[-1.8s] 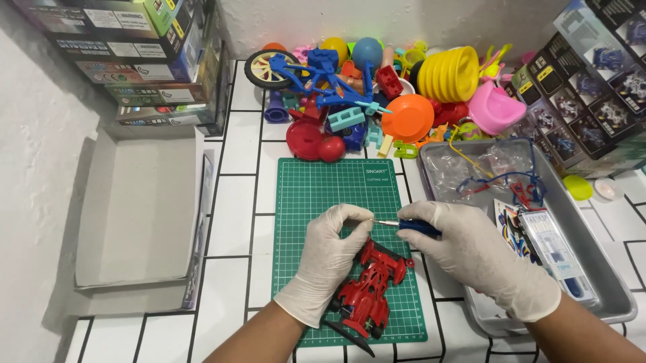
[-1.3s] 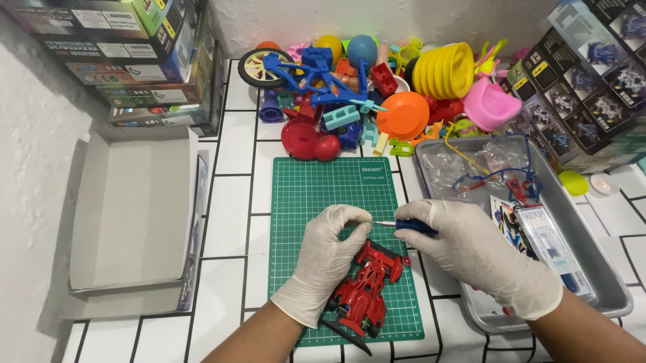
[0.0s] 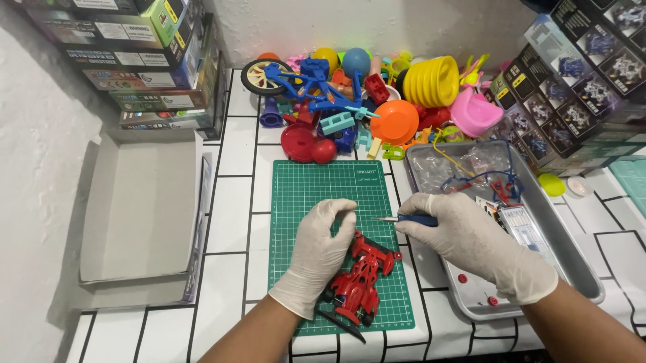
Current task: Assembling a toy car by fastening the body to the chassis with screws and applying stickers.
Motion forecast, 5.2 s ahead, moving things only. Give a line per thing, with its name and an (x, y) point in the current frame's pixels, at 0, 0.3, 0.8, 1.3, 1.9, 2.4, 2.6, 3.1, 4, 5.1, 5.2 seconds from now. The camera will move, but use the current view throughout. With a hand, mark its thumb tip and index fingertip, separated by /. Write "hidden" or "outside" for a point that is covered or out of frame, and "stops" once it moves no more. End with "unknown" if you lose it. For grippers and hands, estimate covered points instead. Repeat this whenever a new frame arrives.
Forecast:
red toy car: (359, 282) (368, 281) (372, 286) (359, 285) (370, 291) (379, 301) (378, 305) (380, 307) (378, 307) (371, 298) (370, 298)
blue-handled screwdriver: (411, 219) (429, 233) (447, 253) (446, 266) (409, 270) (399, 279) (396, 282) (394, 288) (393, 286) (393, 265) (393, 265)
left hand: (354, 213)/(356, 205) (383, 260)/(342, 255) (376, 262)/(355, 260) (367, 260)/(345, 247) (363, 250)/(355, 230) (374, 263)/(367, 240) (379, 265)/(368, 240) (380, 271)/(369, 244) (377, 271)/(367, 242) (362, 255)/(364, 239) (359, 254)/(363, 239)
right hand: (403, 227)/(397, 218) (419, 241)/(417, 226) (436, 262)/(436, 242) (434, 273)/(435, 254) (398, 276)/(399, 261) (389, 283)/(388, 273) (385, 286)/(390, 279) (383, 292)/(389, 282) (381, 289)/(390, 280) (382, 269)/(377, 251) (381, 271)/(377, 253)

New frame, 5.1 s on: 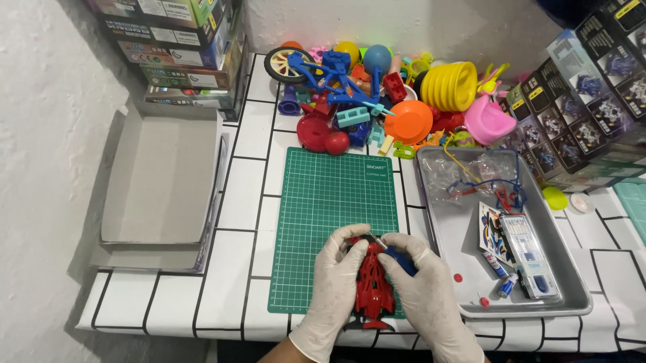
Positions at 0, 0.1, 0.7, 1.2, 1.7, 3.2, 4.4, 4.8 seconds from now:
red toy car: (371, 282) (371, 282) (376, 288) (373, 287) (375, 276) (399, 280) stops
blue-handled screwdriver: (395, 255) (394, 255) (403, 260) (387, 245) (414, 267) (434, 285) (435, 299) (439, 299)
left hand: (366, 243)/(370, 229) (364, 242)/(369, 228) (369, 245)/(376, 246) (362, 243)/(376, 236) (362, 242)/(351, 207) (414, 284)/(395, 241) (418, 290)/(397, 245) (420, 290)/(399, 247)
right hand: (383, 258)/(380, 241) (383, 260)/(380, 243) (382, 259)/(382, 237) (373, 242)/(369, 233) (392, 264)/(392, 265) (405, 273)/(410, 270) (411, 284)/(413, 273) (415, 283)/(416, 272)

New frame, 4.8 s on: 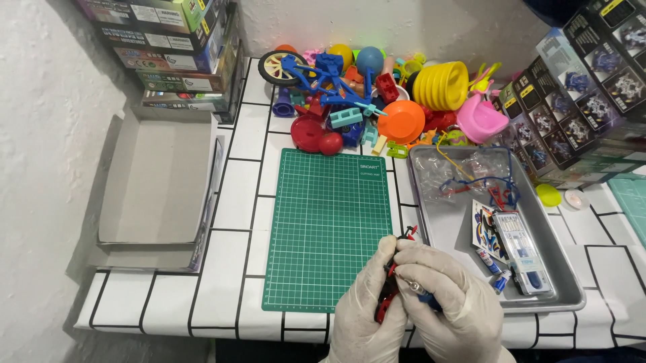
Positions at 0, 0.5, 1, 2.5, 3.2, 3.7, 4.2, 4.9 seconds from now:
blue-handled screwdriver: (424, 295) (424, 298) (422, 298) (425, 300) (426, 302) (424, 299) (454, 313) (431, 298)
left hand: (406, 287)/(384, 244) (409, 290)/(386, 244) (405, 286)/(382, 243) (401, 293)/(383, 247) (401, 294)/(384, 247) (399, 290)/(380, 246) (397, 304)/(408, 248) (402, 299)/(392, 243)
right hand: (400, 280)/(401, 269) (401, 283)/(402, 271) (397, 279)/(401, 265) (401, 288)/(403, 272) (403, 290)/(401, 272) (398, 284)/(398, 270) (443, 314)/(432, 288) (434, 311)/(419, 275)

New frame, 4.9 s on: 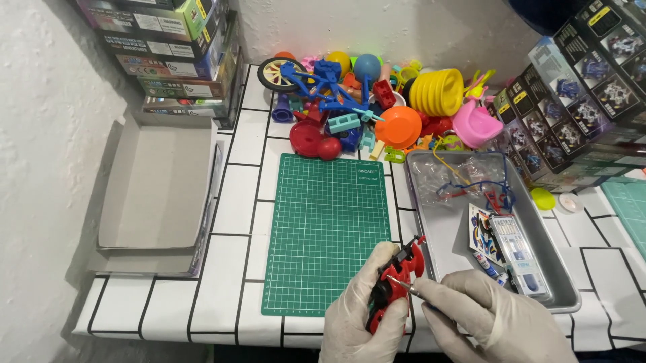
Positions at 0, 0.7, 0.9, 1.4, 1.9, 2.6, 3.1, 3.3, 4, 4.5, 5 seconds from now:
red toy car: (396, 282) (394, 282) (393, 282) (393, 281) (392, 279) (393, 278) (394, 279) (393, 279) (397, 278) (397, 274) (395, 269)
blue-handled screwdriver: (429, 299) (434, 300) (429, 294) (423, 293) (440, 298) (427, 293) (418, 285) (418, 286) (448, 302) (446, 295) (462, 303)
left hand: (401, 300)/(390, 246) (398, 302)/(389, 247) (396, 302)/(385, 247) (396, 302)/(385, 246) (398, 298)/(382, 246) (399, 296)/(380, 248) (397, 297)/(382, 246) (398, 298)/(379, 247) (401, 297)/(383, 249) (400, 294)/(385, 248) (403, 285)/(385, 238)
right hand: (433, 313)/(417, 277) (437, 314)/(433, 285) (438, 313)/(434, 281) (429, 315)/(409, 267) (424, 309)/(409, 268) (433, 309)/(410, 274) (439, 311)/(417, 280) (431, 305)/(412, 271) (422, 307)/(411, 281) (423, 301)/(411, 291) (427, 272)/(437, 302)

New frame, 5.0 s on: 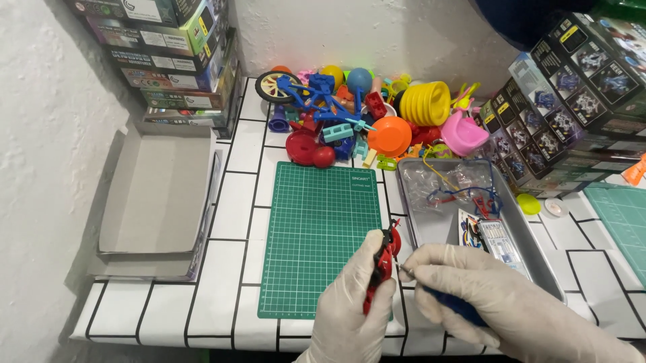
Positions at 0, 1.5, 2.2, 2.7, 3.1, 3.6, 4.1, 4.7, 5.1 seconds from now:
red toy car: (382, 266) (333, 223) (335, 221) (337, 219) (338, 214) (343, 213) (345, 212) (333, 198) (335, 198)
blue-handled screwdriver: (444, 297) (460, 236) (492, 287) (475, 286) (516, 267) (480, 240) (400, 221) stops
small red roller: hidden (466, 303) (466, 303) (479, 286) (489, 272) (452, 244) (378, 226) (372, 223) (376, 226)
left hand: (389, 282)/(371, 238) (325, 199)/(328, 189) (327, 197)/(323, 188) (329, 197)/(328, 196) (327, 194)/(324, 195) (343, 207)/(325, 186) (354, 217)/(330, 186) (334, 186)/(328, 180) (347, 204)/(339, 182)
right hand: (412, 269)/(421, 298) (440, 234)/(434, 243) (473, 287)/(472, 291) (474, 296)/(469, 298) (495, 277)/(502, 280) (454, 243)/(452, 243) (379, 229)/(375, 222) stops

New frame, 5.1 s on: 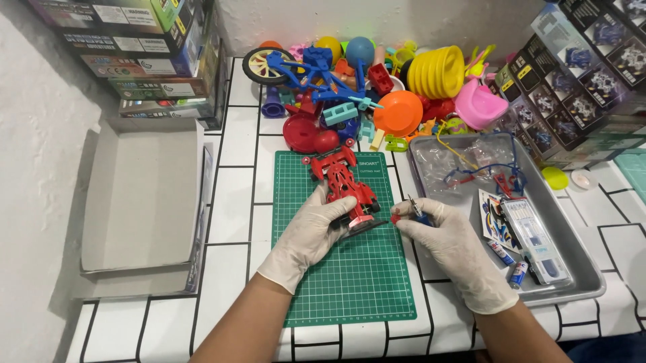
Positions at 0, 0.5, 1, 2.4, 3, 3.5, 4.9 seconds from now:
blue-handled screwdriver: (420, 215) (415, 223) (412, 224) (411, 230) (411, 236) (411, 234) (509, 259)
small red roller: (395, 219) (390, 227) (388, 229) (387, 233) (385, 233) (386, 233) (386, 227)
left hand: (360, 197)/(348, 171) (362, 193)/(343, 167) (364, 198)/(349, 169) (357, 202)/(362, 181) (353, 200)/(356, 179) (355, 203)/(358, 181) (355, 197)/(361, 185)
right hand: (393, 226)/(393, 211) (391, 232)/(385, 221) (388, 236)/(382, 225) (388, 239)/(379, 229) (386, 241)/(380, 224) (387, 239)/(380, 225) (485, 269)/(482, 273)

